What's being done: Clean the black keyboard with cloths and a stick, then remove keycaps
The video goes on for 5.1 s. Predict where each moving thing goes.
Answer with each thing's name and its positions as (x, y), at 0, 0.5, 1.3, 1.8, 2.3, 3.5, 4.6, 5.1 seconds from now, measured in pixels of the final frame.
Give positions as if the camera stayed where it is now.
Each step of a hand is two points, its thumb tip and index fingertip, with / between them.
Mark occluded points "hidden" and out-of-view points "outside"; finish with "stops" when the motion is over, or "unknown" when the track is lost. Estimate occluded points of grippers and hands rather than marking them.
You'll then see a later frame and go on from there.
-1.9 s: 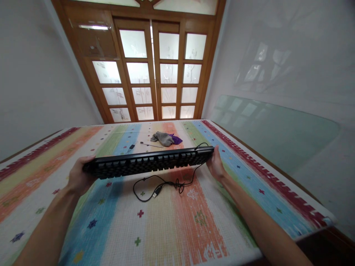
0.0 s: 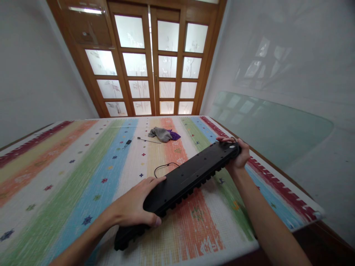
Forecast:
black wired keyboard: (183, 183) (174, 170) (162, 152) (160, 156) (159, 157) (155, 135) (169, 181) (164, 163)
left hand: (157, 224)/(165, 180) (149, 202)/(151, 166) (139, 181)/(140, 158) (137, 182)/(141, 158) (137, 181)/(139, 158) (134, 175)/(120, 153) (142, 190)/(147, 196) (108, 148)/(135, 165)
right hand: (240, 139)/(227, 142) (233, 136)/(227, 143) (193, 158)/(191, 141) (191, 160)/(189, 141) (192, 159)/(194, 140) (195, 155)/(195, 151) (231, 138)/(222, 143) (215, 139)/(210, 149)

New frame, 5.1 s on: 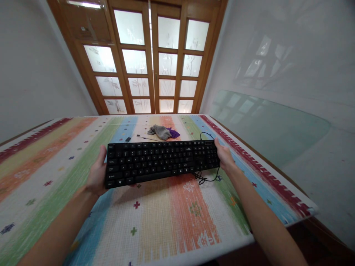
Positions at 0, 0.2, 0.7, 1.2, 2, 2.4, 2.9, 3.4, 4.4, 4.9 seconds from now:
black wired keyboard: (164, 160) (163, 160) (155, 156) (154, 159) (157, 174) (160, 178) (159, 177) (156, 180) (152, 189) (153, 194)
left hand: (108, 144)/(134, 162) (113, 144)/(130, 156) (104, 148)/(112, 154) unknown
right hand: (214, 137)/(209, 147) (210, 139)/(205, 149) (208, 164)/(206, 136) (205, 159)/(201, 139) (211, 165)/(199, 150) (210, 165)/(199, 151) (211, 166)/(199, 148) (211, 161)/(200, 148) (205, 143)/(204, 145) (170, 163)/(167, 162)

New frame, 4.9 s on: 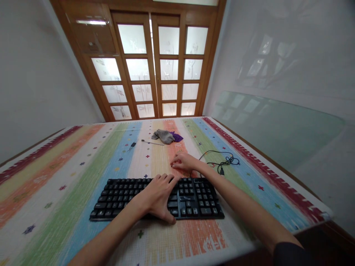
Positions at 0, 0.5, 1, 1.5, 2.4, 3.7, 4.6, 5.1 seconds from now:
black wired keyboard: (159, 198) (160, 199) (159, 199) (158, 196) (157, 190) (167, 180) stops
left hand: (173, 224)/(181, 180) (174, 226)/(182, 180) (173, 226)/(182, 181) (174, 222)/(181, 178) (176, 211)/(179, 170) (123, 167)/(123, 175) stops
right hand: (174, 166)/(171, 166) (179, 157)/(177, 157) (204, 173)/(201, 174) (212, 177)/(211, 178) (198, 162)/(200, 168) (180, 151)/(180, 152) (193, 147)/(190, 146) (188, 151)/(187, 152)

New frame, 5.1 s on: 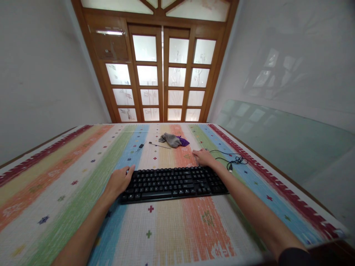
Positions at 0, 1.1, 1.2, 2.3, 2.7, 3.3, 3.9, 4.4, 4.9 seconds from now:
black wired keyboard: (173, 183) (174, 182) (173, 182) (174, 179) (174, 177) stops
left hand: (133, 167)/(131, 176) (134, 168)/(133, 177) (135, 167)/(132, 178) (138, 168)/(137, 167) stops
right hand: (194, 156)/(193, 156) (217, 192)/(203, 166) (219, 195)/(205, 165) (216, 193)/(207, 164) (212, 190)/(207, 161) (218, 166)/(214, 162) (222, 167)/(225, 171) (225, 162)/(223, 165) (218, 162)/(214, 168)

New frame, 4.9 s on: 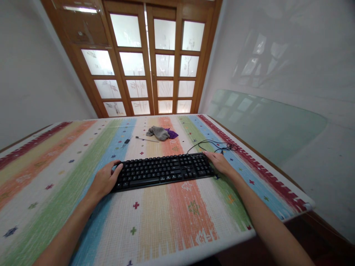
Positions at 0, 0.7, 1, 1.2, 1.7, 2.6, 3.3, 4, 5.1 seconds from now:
small black wire keycap puller: (127, 141) (127, 141) (127, 141) (127, 141) (122, 148) (118, 155) (118, 155) (124, 149) (123, 160)
left hand: (121, 165)/(121, 163) (121, 151)/(122, 153) (126, 146)/(123, 149) (124, 148)/(123, 150) (120, 154)/(120, 154) (116, 162)/(113, 160) (111, 160)/(111, 162) (113, 153)/(114, 153) (117, 158)/(121, 153)
right hand: (205, 153)/(202, 159) (208, 151)/(205, 159) (207, 152)/(204, 159) (207, 152)/(206, 160) (206, 152)/(205, 160) (206, 153)/(204, 159) (206, 153)/(204, 159) (184, 156)/(182, 159) (127, 165)/(125, 164)

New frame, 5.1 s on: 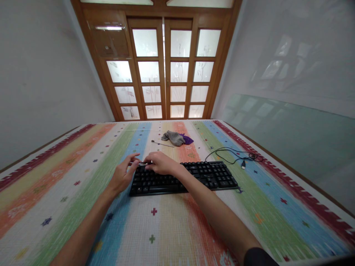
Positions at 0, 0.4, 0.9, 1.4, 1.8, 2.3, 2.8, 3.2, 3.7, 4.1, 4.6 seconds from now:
small black wire keycap puller: (143, 163) (150, 157) (144, 159) (146, 153) (154, 153) stops
thin cleaning stick with dark tip: (163, 144) (163, 144) (163, 144) (163, 144) (163, 144) (165, 146) (173, 142) (182, 148) (184, 155) (172, 159) (147, 173)
left hand: (138, 161)/(140, 156) (134, 161)/(137, 169) (138, 163)/(141, 166) (139, 164)/(141, 162) (139, 165)/(142, 165) (140, 166)/(143, 166) (140, 166)/(143, 166) (140, 166)/(142, 166) (140, 170)/(141, 171) (138, 170)/(139, 174) (136, 162)/(140, 173)
right hand: (146, 168)/(144, 168) (147, 153)/(149, 156) (143, 155)/(141, 156) (150, 153)/(151, 152) (160, 152)/(158, 152) (171, 147)/(170, 148) (178, 147)/(177, 146) (192, 156)/(189, 156) (194, 163)/(191, 162) (183, 163)/(180, 165) (157, 171)/(158, 173)

